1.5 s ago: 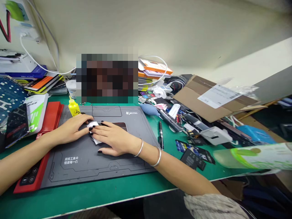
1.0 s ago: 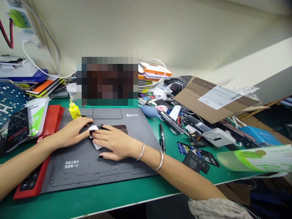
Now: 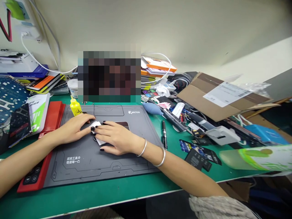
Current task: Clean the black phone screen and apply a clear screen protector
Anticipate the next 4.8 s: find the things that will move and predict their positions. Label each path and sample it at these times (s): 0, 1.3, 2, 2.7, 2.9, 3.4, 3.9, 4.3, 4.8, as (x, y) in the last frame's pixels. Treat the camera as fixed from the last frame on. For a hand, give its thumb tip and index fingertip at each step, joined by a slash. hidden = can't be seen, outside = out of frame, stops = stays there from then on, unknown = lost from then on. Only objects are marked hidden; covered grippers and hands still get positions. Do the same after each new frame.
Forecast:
white cleaning wipe: (97, 131) (100, 131) (103, 127) (101, 130) (101, 123) (99, 126) (100, 127) stops
right hand: (100, 149)/(95, 140) (101, 148)/(101, 140) (100, 138)/(99, 127) (102, 145)/(99, 138) (103, 134)/(100, 130) (103, 136)/(97, 132) (105, 133)/(97, 130) (102, 140)/(96, 135) (101, 144)/(98, 135)

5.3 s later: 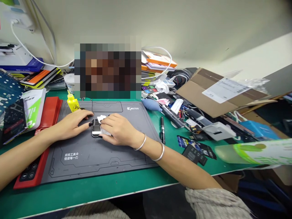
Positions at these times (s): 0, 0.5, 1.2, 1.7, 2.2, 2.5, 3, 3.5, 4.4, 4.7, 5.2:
white cleaning wipe: (103, 123) (105, 125) (98, 129) (99, 129) (101, 130) (100, 125) (95, 128) (95, 129) (105, 127) (107, 131) (107, 130)
right hand: (99, 137)/(101, 131) (100, 135)/(104, 131) (99, 144)/(95, 135) (99, 144)/(98, 137) (101, 141)/(99, 136) (100, 137)/(98, 128) (99, 144)/(92, 132) (98, 145)/(91, 133) (99, 137)/(105, 131) (100, 143)/(108, 136) (99, 141)/(108, 134)

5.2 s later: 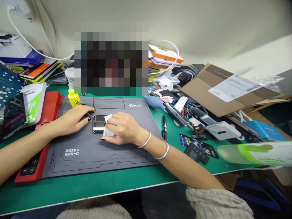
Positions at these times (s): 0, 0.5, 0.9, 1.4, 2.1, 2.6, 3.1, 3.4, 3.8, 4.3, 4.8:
white cleaning wipe: (108, 127) (106, 127) (107, 125) (104, 125) (103, 126) (103, 126) (103, 124) (102, 124) (113, 120) (114, 129) (112, 130)
right hand: (100, 137)/(110, 130) (100, 140)/(107, 133) (100, 137)/(107, 130) (100, 137)/(105, 130) (100, 136)/(104, 131) (101, 137)/(103, 131) (101, 140)/(102, 132) (101, 140)/(101, 131) (104, 125)/(113, 124) (106, 120)/(116, 122) (109, 135)/(114, 130)

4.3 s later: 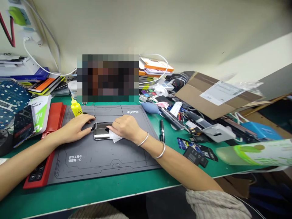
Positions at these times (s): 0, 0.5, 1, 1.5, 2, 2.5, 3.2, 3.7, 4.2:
white cleaning wipe: (115, 135) (111, 135) (98, 130) (94, 134) (95, 129) (102, 122) (132, 126) (134, 132) (134, 132)
left hand: (92, 128)/(95, 119) (91, 128)/(95, 120) (90, 126)/(95, 119) (89, 119)/(93, 111) stops
right hand: (107, 127)/(116, 129) (110, 141)/(114, 136) (97, 159)/(98, 139) (86, 151)/(94, 125) (83, 152)/(92, 124) (89, 150)/(96, 124) (119, 141)/(124, 120) (118, 114)/(114, 103) (116, 115)/(113, 105)

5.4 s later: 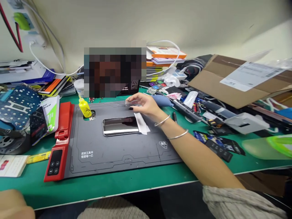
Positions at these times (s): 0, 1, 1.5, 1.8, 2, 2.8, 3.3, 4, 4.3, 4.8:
clear screen protector: (118, 105) (122, 112) (122, 114) (125, 122) (129, 127) (133, 133) (166, 155) (122, 124) (120, 125) (119, 125)
right hand: (128, 108)/(130, 101) (144, 122)/(143, 110) (142, 122)/(142, 112) (156, 122)/(149, 112) (163, 125)/(152, 116) (160, 133)/(149, 123) (192, 144)/(168, 133) (135, 129)/(134, 120) (135, 130)/(132, 120) (134, 130)/(129, 121)

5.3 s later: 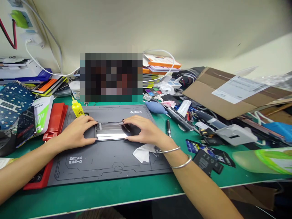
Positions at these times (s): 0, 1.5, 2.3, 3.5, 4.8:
right hand: (126, 137)/(123, 126) (126, 138)/(124, 126) (126, 139)/(123, 127) (134, 136)/(127, 122) (133, 137)/(125, 128)

